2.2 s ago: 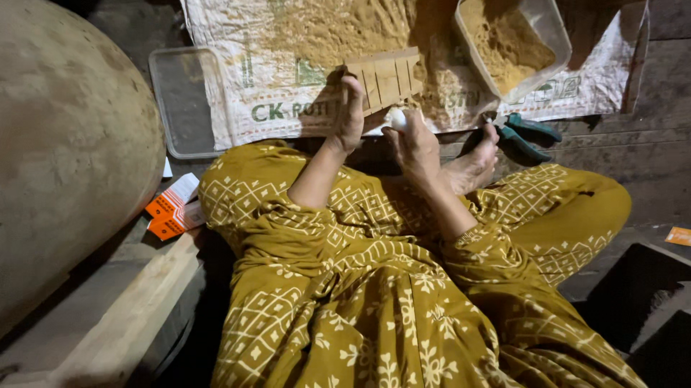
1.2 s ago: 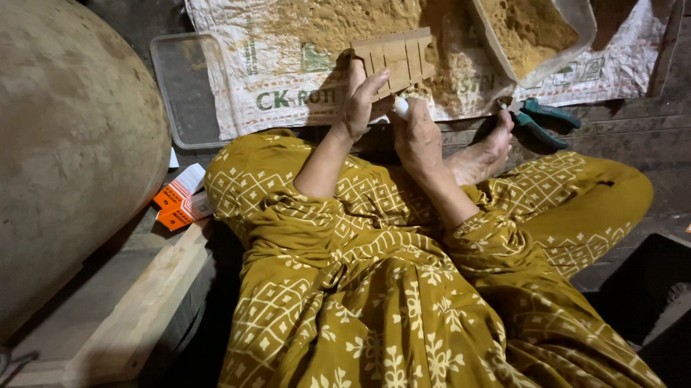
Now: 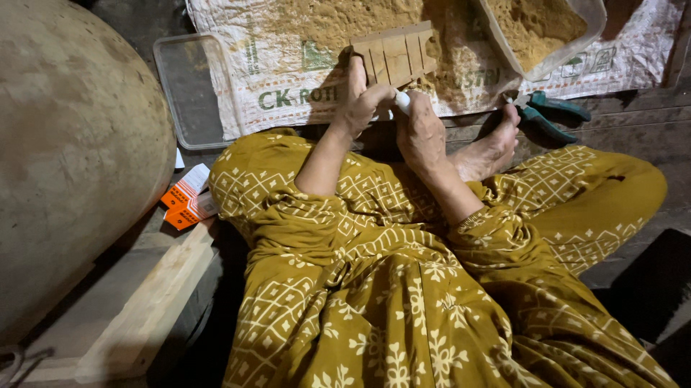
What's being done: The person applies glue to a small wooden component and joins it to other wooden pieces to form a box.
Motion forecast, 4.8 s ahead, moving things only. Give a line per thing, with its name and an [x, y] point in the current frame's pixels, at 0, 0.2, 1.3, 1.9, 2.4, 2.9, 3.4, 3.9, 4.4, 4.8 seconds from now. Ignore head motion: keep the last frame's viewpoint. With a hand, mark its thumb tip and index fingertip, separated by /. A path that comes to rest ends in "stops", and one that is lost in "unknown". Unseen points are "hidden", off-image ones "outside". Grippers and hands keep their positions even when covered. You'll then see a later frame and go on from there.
small white glue bottle: [403, 101] [402, 101] [440, 87] [426, 80] [412, 72] [392, 64] [386, 63] stops
left hand: [393, 91]/[359, 53] [396, 91]/[356, 55] [394, 94]/[372, 51] [367, 66]/[363, 52] [349, 58]/[374, 84] [353, 55]/[383, 66] [349, 60]/[401, 58] [354, 60]/[399, 59] [355, 60]/[395, 54] [356, 59]/[396, 66]
right hand: [395, 107]/[407, 98] [395, 107]/[407, 99] [429, 94]/[438, 76] [442, 73]/[418, 63] [404, 86]/[417, 65] [389, 70]/[401, 55] [390, 66]/[392, 54] stops

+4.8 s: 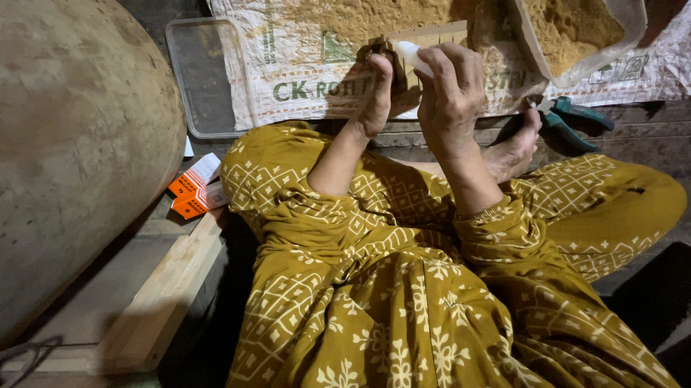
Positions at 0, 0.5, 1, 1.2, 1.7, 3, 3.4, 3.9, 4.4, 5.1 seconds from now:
small white glue bottle: [416, 58] [433, 57] [448, 54] [454, 55] [467, 55] [439, 57] [434, 60] [446, 60] [480, 56] [598, 39]
left hand: [381, 53]/[421, 62] [383, 52]/[401, 73] [383, 54]/[386, 77] [384, 56]/[384, 79] [364, 55]/[361, 63] [379, 57]/[388, 68] [384, 53]/[404, 74] [385, 56]/[387, 74] [375, 55]/[378, 69] [425, 116]/[381, 56]
right hand: [420, 61]/[424, 51] [436, 58]/[440, 50] [453, 54]/[456, 49] [455, 57]/[461, 48] [467, 58]/[476, 48] [440, 62]/[453, 53] [430, 66]/[442, 54] [441, 69]/[451, 56] [475, 62]/[486, 52] [589, 49]/[606, 45]

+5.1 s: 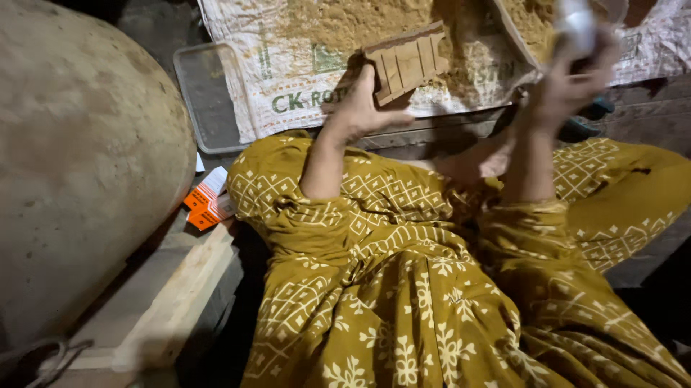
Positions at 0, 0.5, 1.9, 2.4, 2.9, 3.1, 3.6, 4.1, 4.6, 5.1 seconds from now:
small slatted wooden box: [406, 64] [395, 45] [376, 53] [394, 50] [385, 61] [386, 65] [373, 58] [362, 31] [370, 36] [367, 38]
left hand: [413, 115]/[369, 62] [383, 75]/[375, 56] [181, 63]/[175, 65] [183, 73]/[157, 80] [223, 56]/[197, 46] [206, 75]/[162, 68] [324, 50]/[349, 69] [326, 32]/[337, 56] [330, 34]/[361, 22] [334, 36]/[347, 50]
right hand: [569, 34]/[585, 29] [587, 34]/[606, 27] [405, 63]/[408, 56] [427, 47]/[414, 72] [424, 39]/[421, 67] [427, 37]/[422, 67] [415, 27]/[425, 62] outside/[542, 5] [479, 12]/[475, 18] [406, 47]/[419, 34]

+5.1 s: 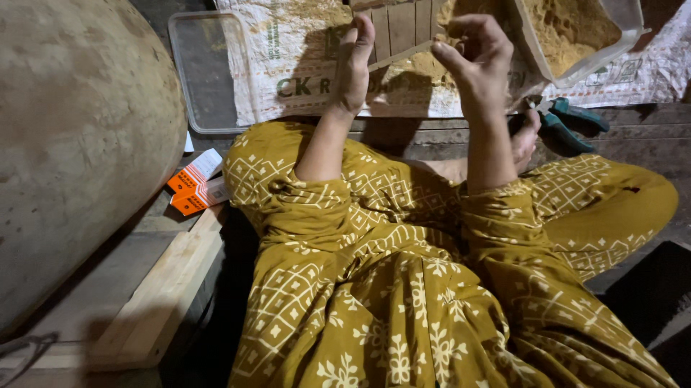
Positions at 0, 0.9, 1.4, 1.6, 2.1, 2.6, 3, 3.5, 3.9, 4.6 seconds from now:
left hand: [365, 22]/[372, 38] [375, 28]/[380, 42] [370, 29]/[378, 17] [367, 32]/[374, 9] [358, 27]/outside [360, 27]/outside [358, 31]/[370, 11] [354, 26]/[363, 5] [362, 27]/[384, 22] [357, 27]/[383, 8]
right hand: [436, 42]/[449, 30] [431, 58]/[449, 32] [437, 65]/[421, 42] [523, 24]/[520, 23] [552, 17]/[551, 31] [394, 71]/[412, 34] [401, 67]/[409, 46] [385, 75]/[392, 51] [570, 34]/[551, 23] [396, 43]/[405, 44]

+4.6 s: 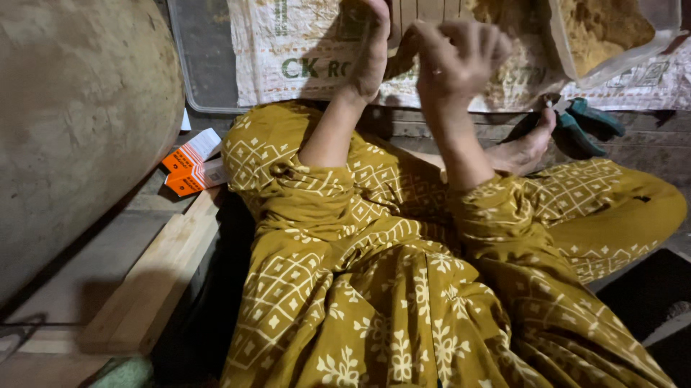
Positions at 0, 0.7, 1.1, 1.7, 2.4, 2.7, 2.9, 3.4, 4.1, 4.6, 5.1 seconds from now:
right hand: [413, 27]/[423, 28] [397, 69]/[415, 27] [383, 77]/[389, 45] [407, 59]/[432, 10] [436, 49]/[474, 4] [429, 50]/[463, 3] [421, 54]/[454, 4] [382, 76]/[385, 42] outside/[589, 18] [580, 13]/[583, 16] [471, 42]/[475, 37]

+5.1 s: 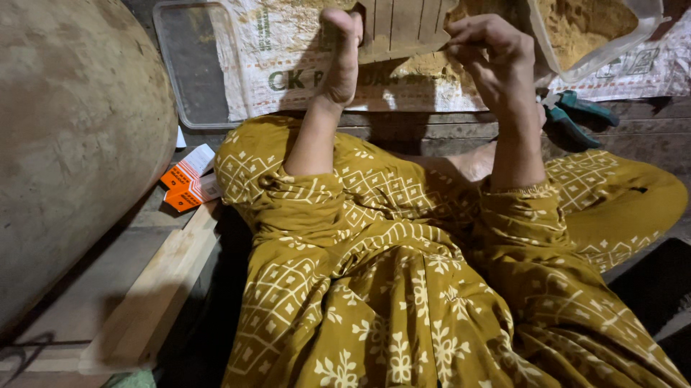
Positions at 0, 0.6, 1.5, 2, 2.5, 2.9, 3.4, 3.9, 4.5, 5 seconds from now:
left hand: [340, 18]/[348, 38] [353, 17]/[351, 37] [355, 18]/[357, 42] [324, 10]/[325, 5] [339, 12]/outside [338, 7]/outside [338, 10]/outside [336, 7]/outside [332, 6]/[339, 3] [344, 9]/[368, 6]
right hand: [448, 47]/[451, 42] [452, 43]/[468, 33] [445, 42]/[470, 20] [569, 26]/[583, 37] [434, 38]/[434, 53] [378, 57]/[397, 52] [412, 26]/[418, 31] outside [404, 47]/[408, 59] [390, 64]/[372, 57]

